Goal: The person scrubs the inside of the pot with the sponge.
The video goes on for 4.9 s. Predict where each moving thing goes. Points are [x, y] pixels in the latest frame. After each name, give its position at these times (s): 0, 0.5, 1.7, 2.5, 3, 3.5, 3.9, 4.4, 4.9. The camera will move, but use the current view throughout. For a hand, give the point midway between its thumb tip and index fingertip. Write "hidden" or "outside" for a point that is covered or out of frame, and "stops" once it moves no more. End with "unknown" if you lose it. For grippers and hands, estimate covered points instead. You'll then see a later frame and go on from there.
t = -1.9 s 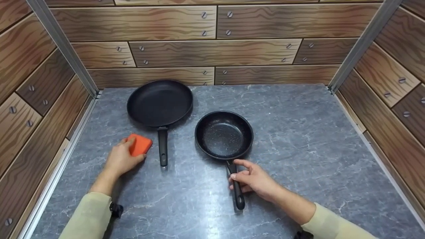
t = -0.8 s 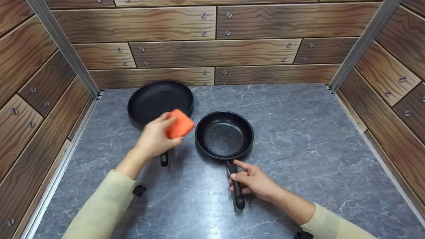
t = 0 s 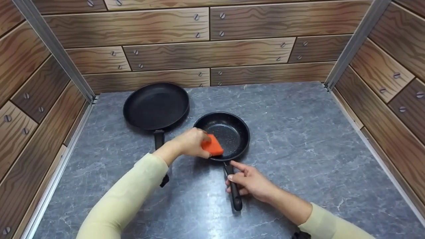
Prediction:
orange sponge: [212, 145] [213, 147] [224, 149] [229, 146] [233, 143] [236, 139] [237, 136] [236, 134] [235, 133]
left hand: [216, 152] [218, 152] [229, 154] [235, 151] [239, 147] [241, 144] stops

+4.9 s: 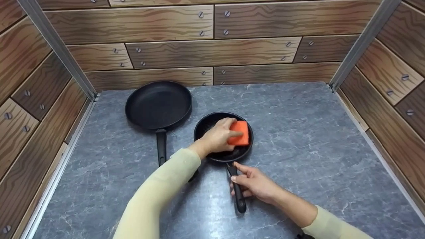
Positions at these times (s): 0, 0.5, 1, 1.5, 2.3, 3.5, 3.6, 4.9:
orange sponge: [238, 133] [237, 132] [233, 127] [226, 123] [219, 122] [217, 122] [217, 122] [208, 127]
left hand: [244, 143] [242, 141] [238, 137] [232, 133] [225, 132] [223, 132] [223, 132] [212, 138]

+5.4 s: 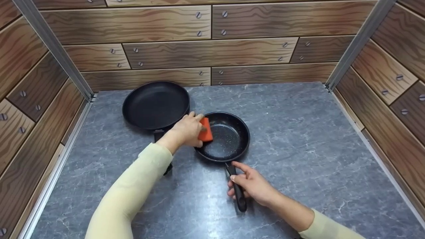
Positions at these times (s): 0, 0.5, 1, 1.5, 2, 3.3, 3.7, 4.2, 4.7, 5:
orange sponge: [205, 130] [203, 138] [204, 145] [204, 147] [209, 148] [220, 151] [227, 151] [235, 149] [237, 142] [237, 139]
left hand: [209, 141] [209, 147] [210, 152] [212, 152] [215, 155] [226, 155] [233, 154] [240, 153] [243, 147] [243, 146]

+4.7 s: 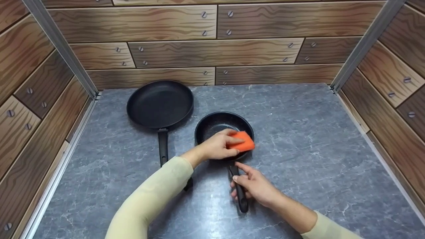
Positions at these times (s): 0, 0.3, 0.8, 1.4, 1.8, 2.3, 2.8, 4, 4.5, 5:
orange sponge: [241, 142] [241, 139] [234, 135] [225, 131] [221, 130] [220, 133] [219, 137] [224, 146] [228, 147] [233, 144]
left hand: [246, 148] [246, 146] [239, 144] [232, 141] [226, 140] [225, 143] [224, 147] [229, 156] [232, 156] [237, 153]

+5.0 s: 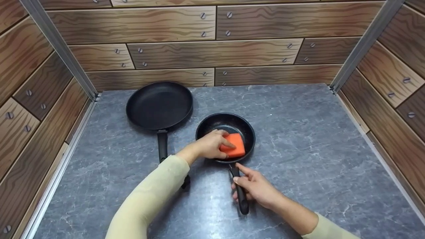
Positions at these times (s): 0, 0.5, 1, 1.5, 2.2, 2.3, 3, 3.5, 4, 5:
orange sponge: [233, 145] [237, 141] [236, 137] [230, 132] [225, 129] [225, 129] [222, 132] [221, 138] [222, 143] [233, 144]
left hand: [237, 154] [240, 149] [239, 146] [234, 141] [228, 139] [228, 140] [226, 142] [225, 147] [227, 151] [238, 152]

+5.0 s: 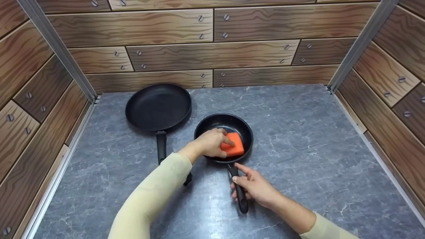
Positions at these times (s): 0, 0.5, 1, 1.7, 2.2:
orange sponge: [232, 145] [229, 134] [209, 128] [162, 130] [136, 141]
left hand: [237, 152] [234, 143] [215, 137] [171, 138] [147, 147]

